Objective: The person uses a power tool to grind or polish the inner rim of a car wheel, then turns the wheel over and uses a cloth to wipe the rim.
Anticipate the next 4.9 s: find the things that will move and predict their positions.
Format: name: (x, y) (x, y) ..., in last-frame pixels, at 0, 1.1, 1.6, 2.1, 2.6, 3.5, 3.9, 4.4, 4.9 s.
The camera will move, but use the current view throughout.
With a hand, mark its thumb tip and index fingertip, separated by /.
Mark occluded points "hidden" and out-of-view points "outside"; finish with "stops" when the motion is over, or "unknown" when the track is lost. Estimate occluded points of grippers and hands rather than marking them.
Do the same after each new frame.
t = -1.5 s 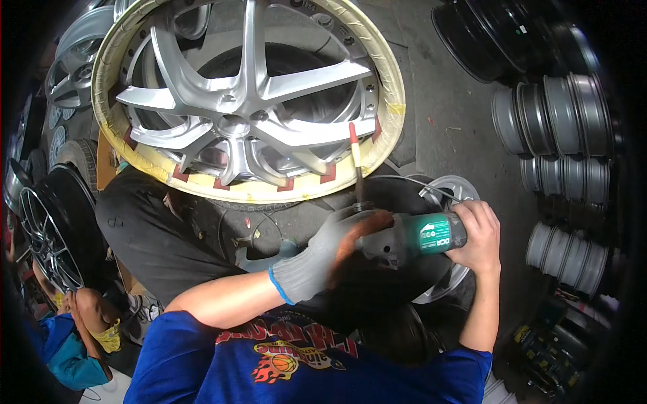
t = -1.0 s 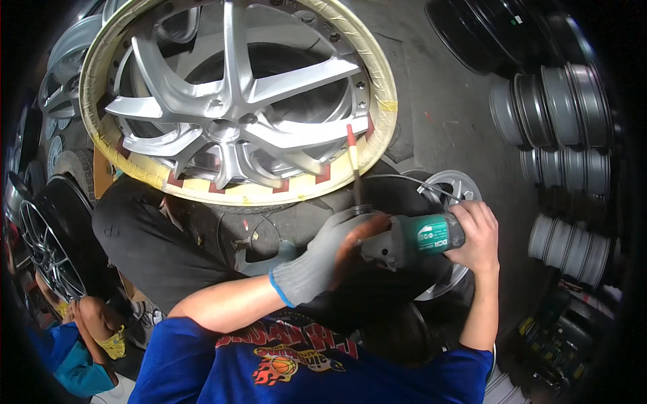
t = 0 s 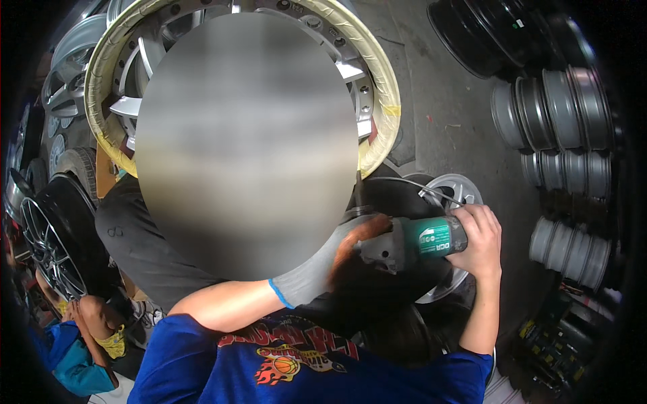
green angle grinder with red-tipped sanding bit: (406, 241) (396, 245) (380, 250) (359, 256) (342, 260) (302, 255) (279, 250) (320, 266) (399, 250)
left hand: (382, 240)/(391, 222) (367, 276)/(369, 225) (353, 278)/(353, 233) (332, 280)/(331, 239) (306, 268)/(312, 240) (266, 229)/(285, 223) (230, 209)/(252, 222) (296, 267)/(302, 241) (366, 258)/(383, 232)
right hand: (450, 242)/(455, 213) (443, 246)/(445, 216) (433, 255)/(432, 222) (419, 263)/(419, 229) (400, 271)/(401, 240) (366, 277)/(368, 243) (347, 275)/(353, 240) (368, 287)/(370, 240) (409, 262)/(405, 222)

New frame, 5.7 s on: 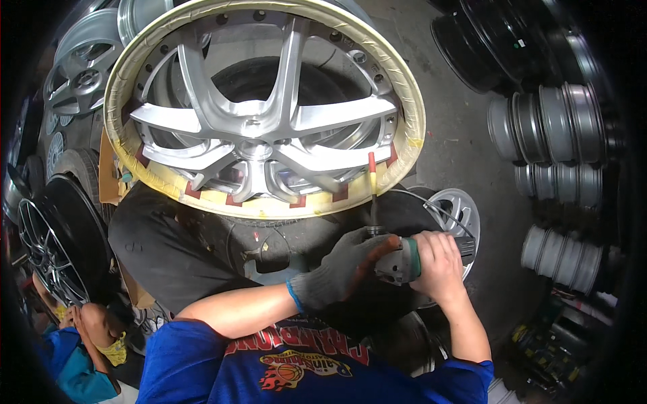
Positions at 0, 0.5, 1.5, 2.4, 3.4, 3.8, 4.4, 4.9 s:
green angle grinder with red-tipped sanding bit: (410, 258) (390, 265) (340, 270) (363, 272) (410, 257) (395, 261) (372, 268) (350, 269)
left hand: (391, 260)/(402, 245) (367, 274)/(382, 250) (315, 276)/(323, 248) (341, 282)/(353, 245) (395, 245)/(398, 245) (384, 248)/(385, 250) (351, 289)/(364, 255) (323, 289)/(337, 254)
right hand: (417, 269)/(414, 237) (402, 276)/(397, 243) (353, 284)/(351, 248) (378, 284)/(373, 247) (416, 268)/(415, 236) (405, 269)/(403, 241) (385, 276)/(379, 245) (364, 279)/(358, 247)

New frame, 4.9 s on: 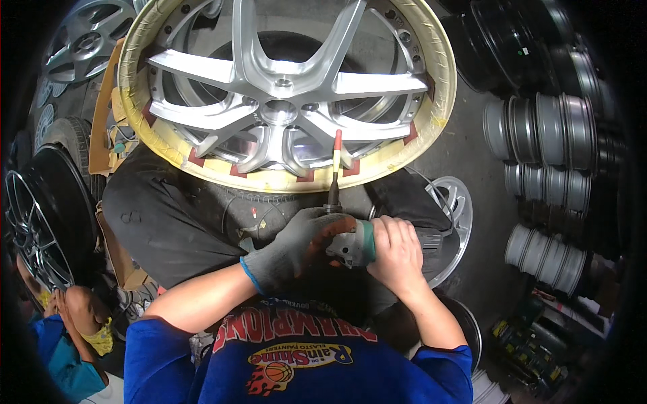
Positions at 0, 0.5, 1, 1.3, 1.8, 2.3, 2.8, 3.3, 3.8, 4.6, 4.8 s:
green angle grinder with red-tipped sanding bit: (364, 242) (341, 233) (356, 239) (409, 238) (416, 231) (398, 237) (383, 239) (365, 242) (343, 237) (338, 232) (392, 239)
left hand: (337, 263)/(355, 225) (321, 211)/(333, 213) (330, 250)/(347, 215) (404, 219)/(393, 230) (410, 208)/(403, 221) (392, 220)/(385, 229) (370, 217)/(368, 232) (347, 252)/(357, 222) (325, 238)/(329, 215) (319, 225)/(322, 209) (372, 235)/(377, 214)
right hand: (374, 255)/(372, 221) (351, 249)/(352, 211) (371, 248)/(368, 213) (415, 248)/(417, 217) (419, 242)/(423, 211) (406, 245)/(405, 216) (394, 246)/(392, 218) (378, 245)/(375, 221) (360, 241)/(358, 217) (355, 244)/(353, 210) (401, 250)/(402, 212)

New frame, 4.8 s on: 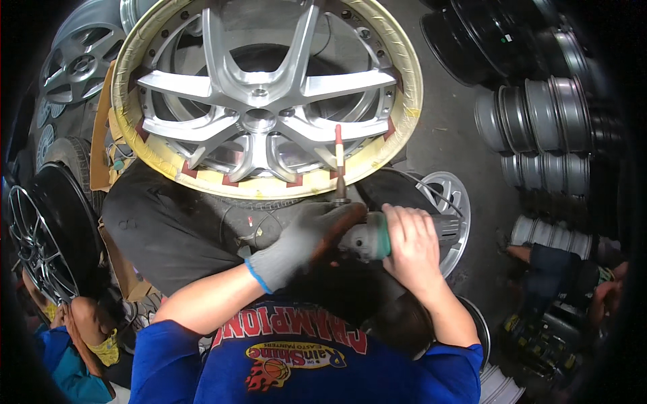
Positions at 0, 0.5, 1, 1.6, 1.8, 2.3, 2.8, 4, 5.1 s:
green angle grinder with red-tipped sanding bit: (378, 235) (419, 222) (416, 222) (416, 223) (411, 225) (392, 233) (370, 238) (380, 232) (352, 250)
left hand: (356, 232)/(361, 211) (393, 234)/(402, 208) (386, 238)/(399, 208) (404, 205)/(400, 215) (399, 215)/(395, 215) (359, 252)/(374, 212) (349, 246)/(360, 217) (285, 208)/(295, 207) (323, 250)/(333, 233)
right hand: (390, 247)/(386, 208) (424, 229)/(426, 196) (423, 230)/(422, 199) (422, 231)/(422, 199) (419, 234)/(416, 201) (403, 245)/(398, 207) (385, 249)/(380, 211) (329, 243)/(329, 203) (375, 246)/(376, 228)

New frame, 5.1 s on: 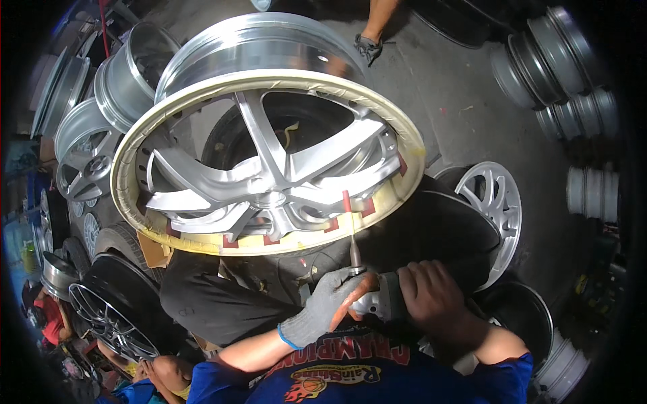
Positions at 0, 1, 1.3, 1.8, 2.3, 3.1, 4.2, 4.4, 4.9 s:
green angle grinder with red-tipped sanding bit: (389, 295) (372, 298) (371, 299) (369, 299) (373, 299) (374, 300) (372, 305) (368, 305) (371, 301)
left hand: (363, 298)/(370, 278) (348, 282)/(356, 284) (354, 290)/(355, 287) (352, 286)/(356, 288) (353, 290)/(356, 288) (352, 288)/(356, 289) (342, 289)/(349, 284) stops
right hand: (410, 288)/(408, 271) (391, 292)/(391, 277) (390, 292)/(390, 276) (388, 293)/(389, 276) (390, 294)/(390, 277) stops

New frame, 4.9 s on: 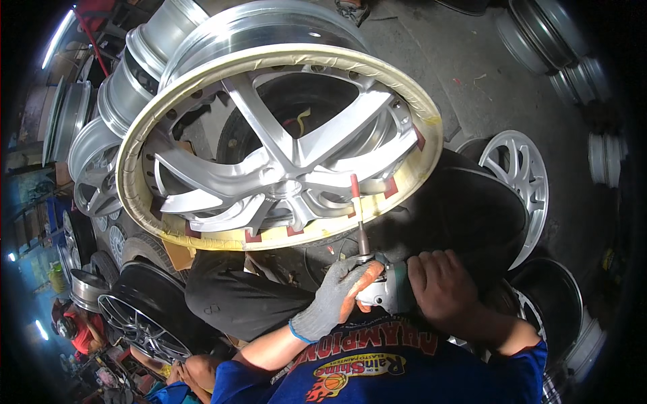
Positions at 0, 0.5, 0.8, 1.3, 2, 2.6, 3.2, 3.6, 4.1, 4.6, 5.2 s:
green angle grinder with red-tipped sanding bit: (399, 287) (394, 285) (427, 276) (477, 241) (479, 236) (456, 256) (427, 268) (472, 243) (481, 231) (466, 246) (443, 261)
left hand: (372, 277)/(377, 267) (374, 276)/(376, 272) (400, 262)/(404, 263) (459, 221)/(453, 251) (460, 223)/(458, 240) (428, 245)/(431, 259) (407, 289)/(405, 258) (451, 230)/(445, 249) (459, 210)/(458, 236) (442, 233)/(442, 246) (425, 284)/(423, 252)
right hand: (417, 280)/(417, 265) (414, 280)/(413, 259) (439, 275)/(435, 248) (488, 242)/(481, 213) (490, 238)/(480, 209) (473, 255)/(458, 229) (446, 272)/(428, 241) (485, 243)/(474, 215) (492, 234)/(482, 207) (482, 248)/(468, 221) (465, 260)/(446, 232)

